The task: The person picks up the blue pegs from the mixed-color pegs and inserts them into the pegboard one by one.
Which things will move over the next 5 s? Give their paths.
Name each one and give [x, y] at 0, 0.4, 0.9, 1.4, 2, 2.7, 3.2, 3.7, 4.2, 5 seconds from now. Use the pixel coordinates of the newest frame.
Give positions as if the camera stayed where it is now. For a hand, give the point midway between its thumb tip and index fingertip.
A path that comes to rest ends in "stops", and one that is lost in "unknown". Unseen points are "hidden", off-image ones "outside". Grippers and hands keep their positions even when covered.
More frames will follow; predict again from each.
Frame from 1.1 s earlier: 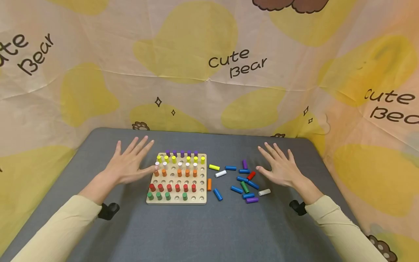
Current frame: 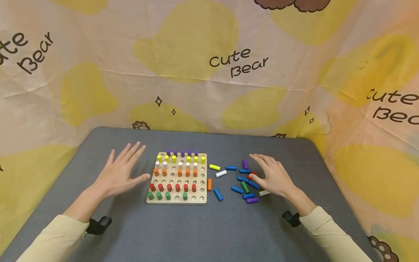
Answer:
right hand: [248, 166] [241, 172] [232, 180] [225, 186] [218, 192] [214, 193] [213, 195] [214, 193] [213, 194] [213, 188]

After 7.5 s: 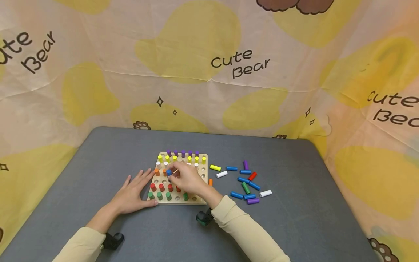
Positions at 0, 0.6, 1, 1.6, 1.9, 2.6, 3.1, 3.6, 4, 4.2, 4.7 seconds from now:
blue peg: [170, 172] [160, 175] [157, 175] [155, 176] stops
right hand: [164, 174] [155, 175] [153, 176] [151, 178] [150, 178] [151, 176] [157, 174] [171, 167] [189, 159] [197, 157] [213, 155]

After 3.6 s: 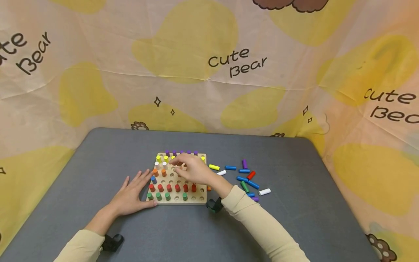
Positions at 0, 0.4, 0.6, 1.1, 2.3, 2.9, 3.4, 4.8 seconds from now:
blue peg: [230, 167] [230, 167] [230, 167] [230, 167] [230, 167] [229, 168] [230, 167] [222, 159]
right hand: [169, 167] [187, 159] [195, 157] [212, 155] [225, 164] [226, 167] [227, 169] [219, 161]

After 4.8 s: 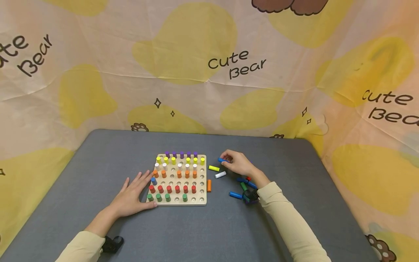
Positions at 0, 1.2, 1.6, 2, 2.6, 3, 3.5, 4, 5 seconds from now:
blue peg: [222, 160] [203, 161] [194, 163] [184, 166] [171, 172] [166, 175] [161, 178] stops
right hand: [219, 162] [199, 163] [190, 165] [179, 168] [166, 175] [161, 177] [157, 180] stops

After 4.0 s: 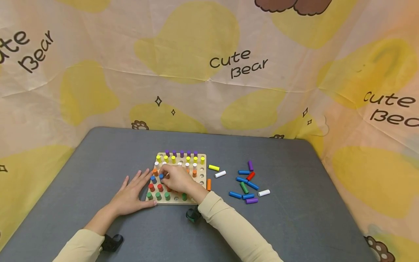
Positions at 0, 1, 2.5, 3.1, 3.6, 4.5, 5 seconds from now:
right hand: [157, 179] [157, 178] [183, 178] [207, 182] [221, 185] [230, 192] [231, 195]

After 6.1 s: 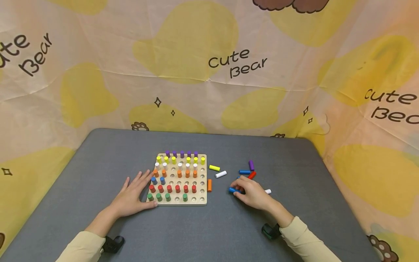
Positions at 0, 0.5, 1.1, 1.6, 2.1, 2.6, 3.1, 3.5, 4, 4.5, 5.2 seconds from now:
blue peg: [233, 190] [228, 185] [220, 181] [214, 175] [205, 172] [196, 171] [189, 171] [182, 172] [176, 174] [171, 176] [170, 177]
right hand: [230, 192] [224, 187] [215, 182] [210, 177] [200, 173] [192, 173] [185, 172] [177, 174] [171, 176] [166, 178] [166, 178]

